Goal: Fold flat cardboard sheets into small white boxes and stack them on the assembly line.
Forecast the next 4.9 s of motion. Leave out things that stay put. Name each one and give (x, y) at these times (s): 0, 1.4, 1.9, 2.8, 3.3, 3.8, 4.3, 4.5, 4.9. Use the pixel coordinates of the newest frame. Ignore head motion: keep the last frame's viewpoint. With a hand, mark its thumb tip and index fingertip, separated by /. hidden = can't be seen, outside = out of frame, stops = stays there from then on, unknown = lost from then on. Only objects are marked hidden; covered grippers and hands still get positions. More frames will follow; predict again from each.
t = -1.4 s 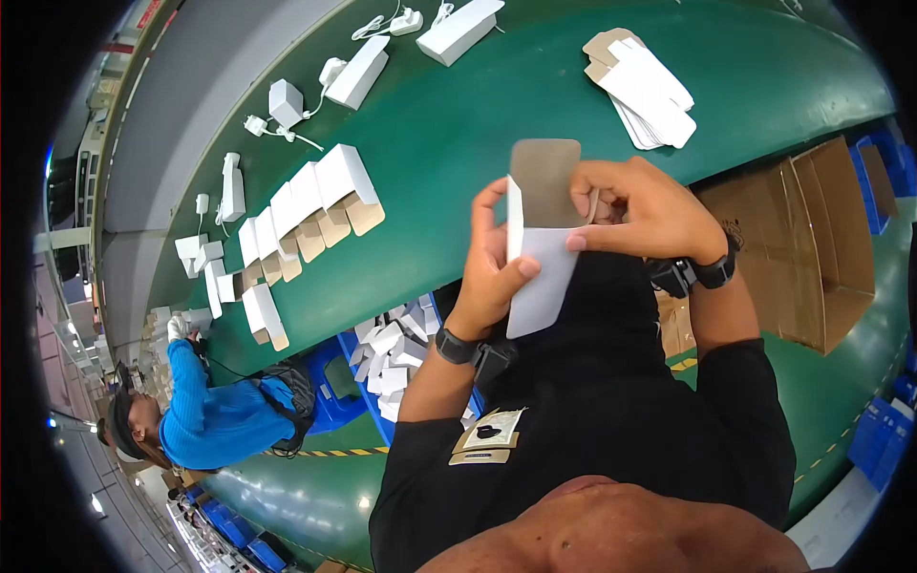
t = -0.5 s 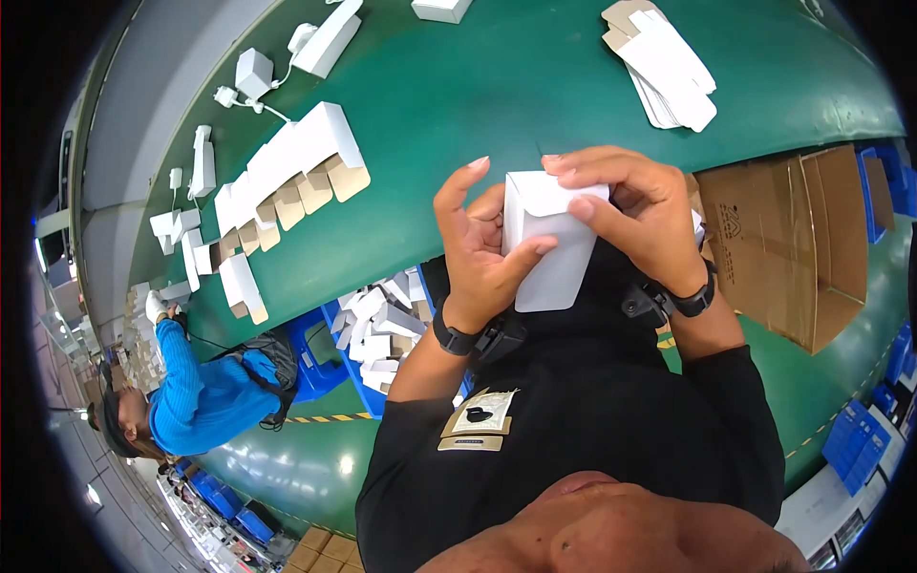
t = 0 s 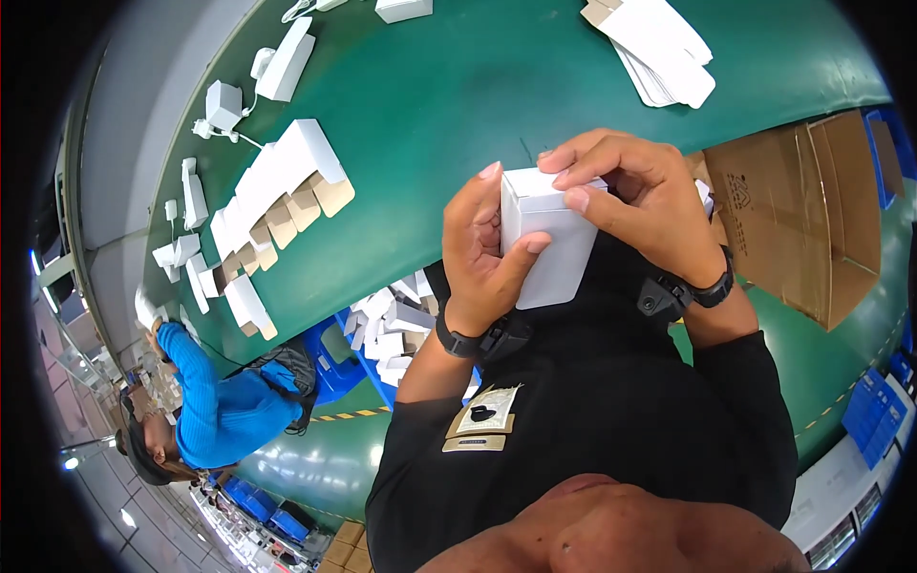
small white cardboard box: (549, 233) outside stops
small white cardboard box: hidden (569, 52) (566, 242) (558, 265) (606, 213) (503, 31) outside stops
small white cardboard box: hidden hidden hidden hidden hidden hidden outside (580, 97) (600, 217)
left hand: (548, 242)/(484, 170) (528, 83)/(501, 43) (513, 218)/(532, 136) (557, 237)/(497, 164) (555, 222)/(527, 167) (444, 11)/(444, 15) (517, 12)/outside (546, 136)/(536, 69) (551, 203)/(539, 127)
right hand: (578, 202)/(563, 183) (646, 126)/(639, 99) (601, 192)/(583, 146) (584, 204)/(575, 187) (602, 188)/(582, 173) (682, 45)/(696, 12) (696, 73)/(687, 46) (605, 167)/(588, 131) (619, 189)/(599, 151)

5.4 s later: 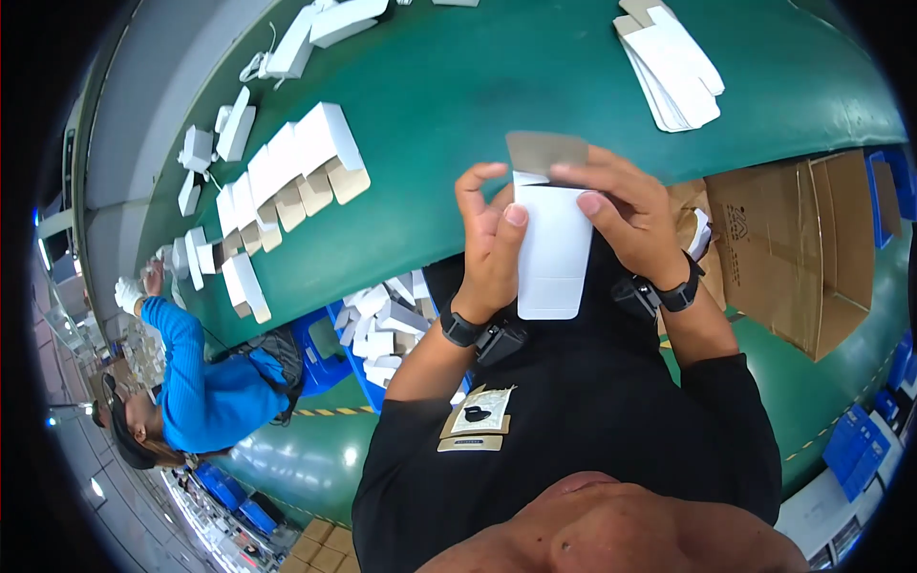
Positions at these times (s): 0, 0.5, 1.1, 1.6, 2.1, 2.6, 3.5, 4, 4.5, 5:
small white cardboard box: (552, 236) (585, 216) (632, 167) (532, 20) outside stops
small white cardboard box: hidden hidden hidden (672, 46) (669, 39) (559, 195) (564, 251) (564, 250) (558, 259) (512, 177)
left hand: (528, 212)/(507, 160) (554, 234)/(499, 156) (542, 195)/(534, 147) outside/(473, 0) (542, 38)/(554, 37) (535, 226)/(574, 150) (541, 224)/(522, 169) (576, 249)/(518, 154) (562, 230)/(547, 167) (527, 94)/(513, 76)
right hand: (579, 201)/(559, 166) (587, 192)/(578, 175) (598, 184)/(580, 162) (678, 91)/(693, 56) (684, 83)/(686, 66) (620, 223)/(609, 193) (590, 204)/(579, 181) (601, 197)/(596, 183) (609, 198)/(593, 179) (660, 111)/(668, 63)

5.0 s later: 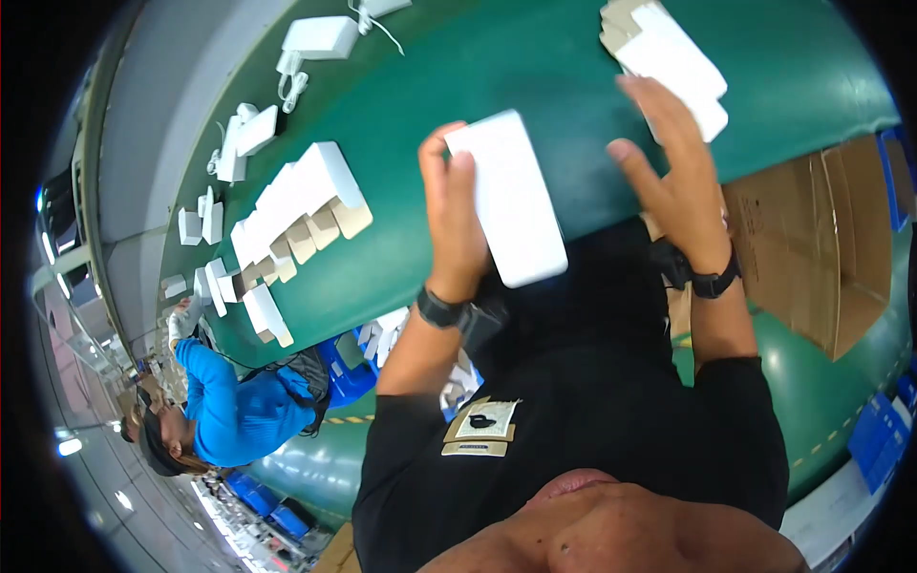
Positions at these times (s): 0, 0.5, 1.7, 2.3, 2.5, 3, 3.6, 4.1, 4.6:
small white cardboard box: (509, 196) outside stops
small white cardboard box: (673, 64) (680, 61) (516, 331) (509, 333) (486, 388) (429, 390) (450, 350) hidden hidden
small white cardboard box: hidden hidden hidden hidden hidden hidden hidden (624, 87) (414, 287)
left hand: (475, 155)/(466, 130) (451, 37)/(462, 27) (512, 302)/(477, 232) (527, 317)/(481, 244) (496, 347)/(472, 305) (413, 398)/(406, 395) (466, 351)/(447, 344) (429, 328)/(429, 328) (470, 371)/(397, 255)
right hand: (618, 147)/(626, 91) (708, 122)/(706, 97) (550, 289)/(538, 253) (542, 275)/(534, 261) (522, 343)/(509, 330) (688, 185)/(698, 144) (663, 183)/(667, 143) (650, 127)/(649, 108) (488, 340)/(466, 324)

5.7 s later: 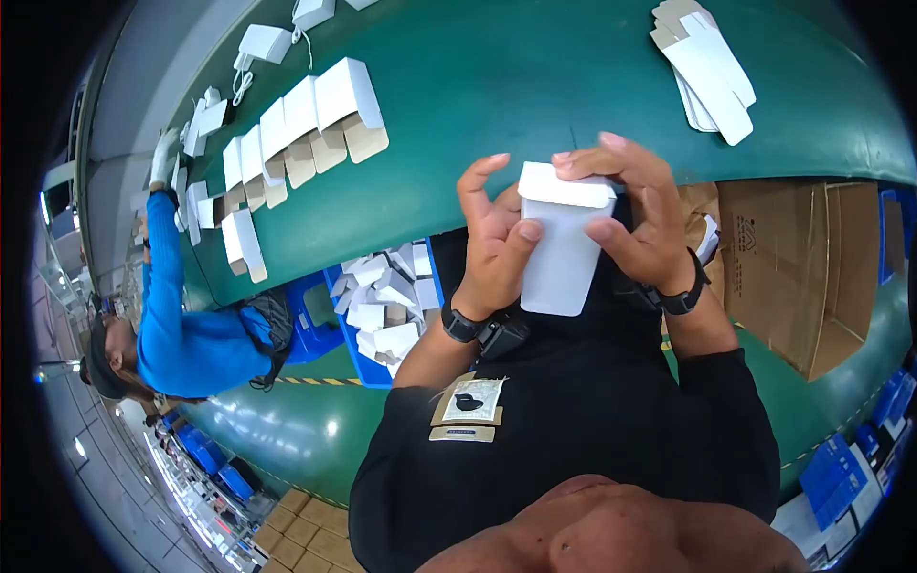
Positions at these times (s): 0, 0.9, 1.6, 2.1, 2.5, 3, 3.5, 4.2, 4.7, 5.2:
small white cardboard box: (563, 236) (515, 293) hidden hidden hidden hidden hidden hidden hidden hidden
small white cardboard box: hidden hidden hidden (370, 251) (453, 280) (489, 264) (491, 255) (539, 229) (577, 205) outside
left hand: (543, 226)/(500, 156) (517, 287)/(510, 244) (412, 269)/(397, 265) (444, 318)/(431, 283) (448, 308)/(495, 199) (495, 256)/(468, 181) (511, 253)/(460, 183) (536, 252)/(499, 187) (541, 178)/(534, 138) (361, 19)/(356, 27)
right hand: (589, 212)/(580, 181) (540, 272)/(519, 253) (710, 122)/(722, 95) (534, 237)/(520, 210) (521, 233)/(516, 198) (535, 223)/(527, 179) (540, 230)/(532, 211) (572, 213)/(555, 195) (606, 184)/(592, 144) (700, 102)/(706, 73)

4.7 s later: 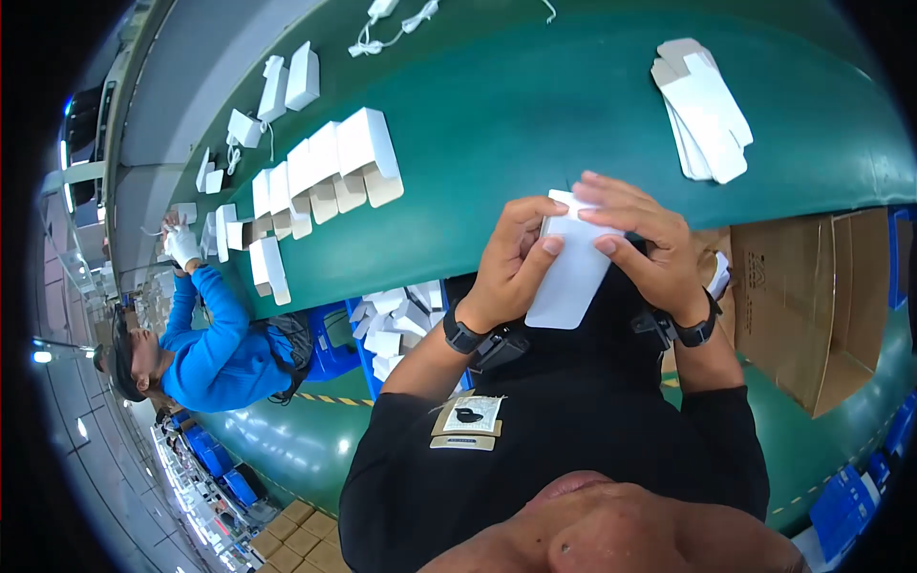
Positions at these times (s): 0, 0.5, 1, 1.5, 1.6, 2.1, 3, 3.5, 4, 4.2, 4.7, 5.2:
small white cardboard box: (573, 261) (391, 29) (300, 93) stops
small white cardboard box: (709, 103) (703, 108) (563, 253) (552, 310) (557, 318) (542, 317) (457, 40) outside stops
small white cardboard box: hidden hidden hidden hidden hidden hidden (712, 92) (615, 102) (578, 340) (559, 307) (536, 325) (478, 351)
left hand: (550, 227)/(545, 190) (392, 56)/(387, 62) (537, 245)/(577, 164) (535, 285)/(521, 206) (539, 288)/(528, 216) (549, 303)/(501, 220) (408, 45)/(415, 45) (599, 154)/(572, 101) (575, 407)/(592, 292) (578, 342)/(526, 237) (545, 315)/(489, 241) (500, 351)/(459, 299)
right hand: (607, 235)/(595, 199) (703, 150)/(710, 122) (618, 265)/(615, 231) (592, 269)/(593, 225) (592, 275)/(588, 230) (581, 271)/(571, 257) (700, 130)/(721, 88) (672, 180)/(668, 146) (628, 328)/(620, 275) (604, 287)/(606, 222) (549, 292)/(539, 274) (481, 315)/(470, 304)

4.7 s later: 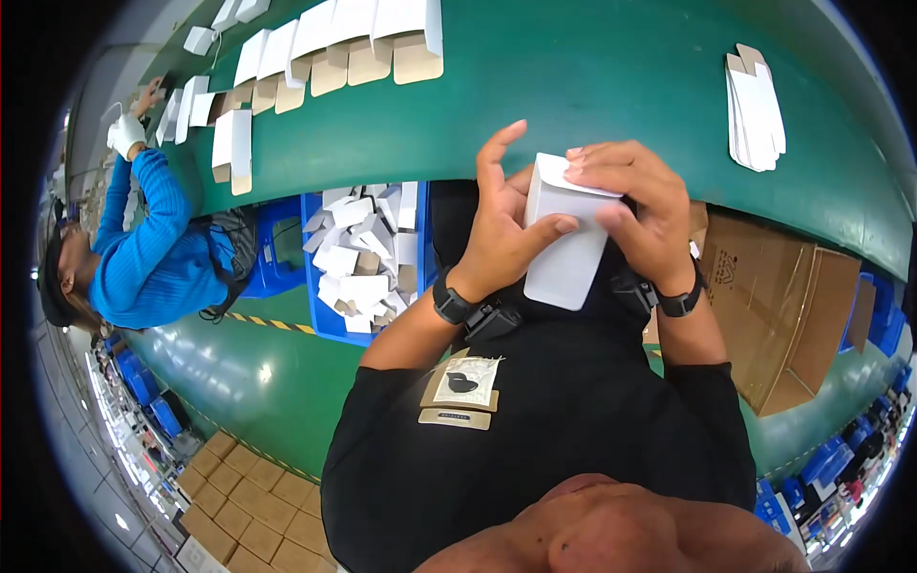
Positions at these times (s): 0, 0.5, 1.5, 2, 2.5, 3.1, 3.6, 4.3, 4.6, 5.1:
small white cardboard box: (569, 232) (473, 260) (380, 329) hidden hidden hidden hidden hidden hidden hidden
small white cardboard box: hidden hidden hidden (764, 55) (734, 102) (614, 210) (576, 241) (475, 331) (435, 337) (358, 254)
left hand: (578, 223)/(520, 127) (499, 265)/(462, 191) (380, 332)/(369, 331) (357, 276)/(347, 275) (753, 171)/(675, 45) (591, 209)/(575, 123) (563, 229)/(527, 141) (474, 318)/(463, 266) (424, 320)/(416, 291) (366, 253)/(351, 245)
right hand: (596, 194)/(586, 171) (491, 213)/(480, 198) (691, 106)/(717, 84) (742, 76)/(750, 81) (726, 209)/(736, 175) (659, 200)/(658, 160) (610, 215)/(600, 198) (500, 280)/(490, 267) (441, 307)/(423, 290) (702, 114)/(720, 89)

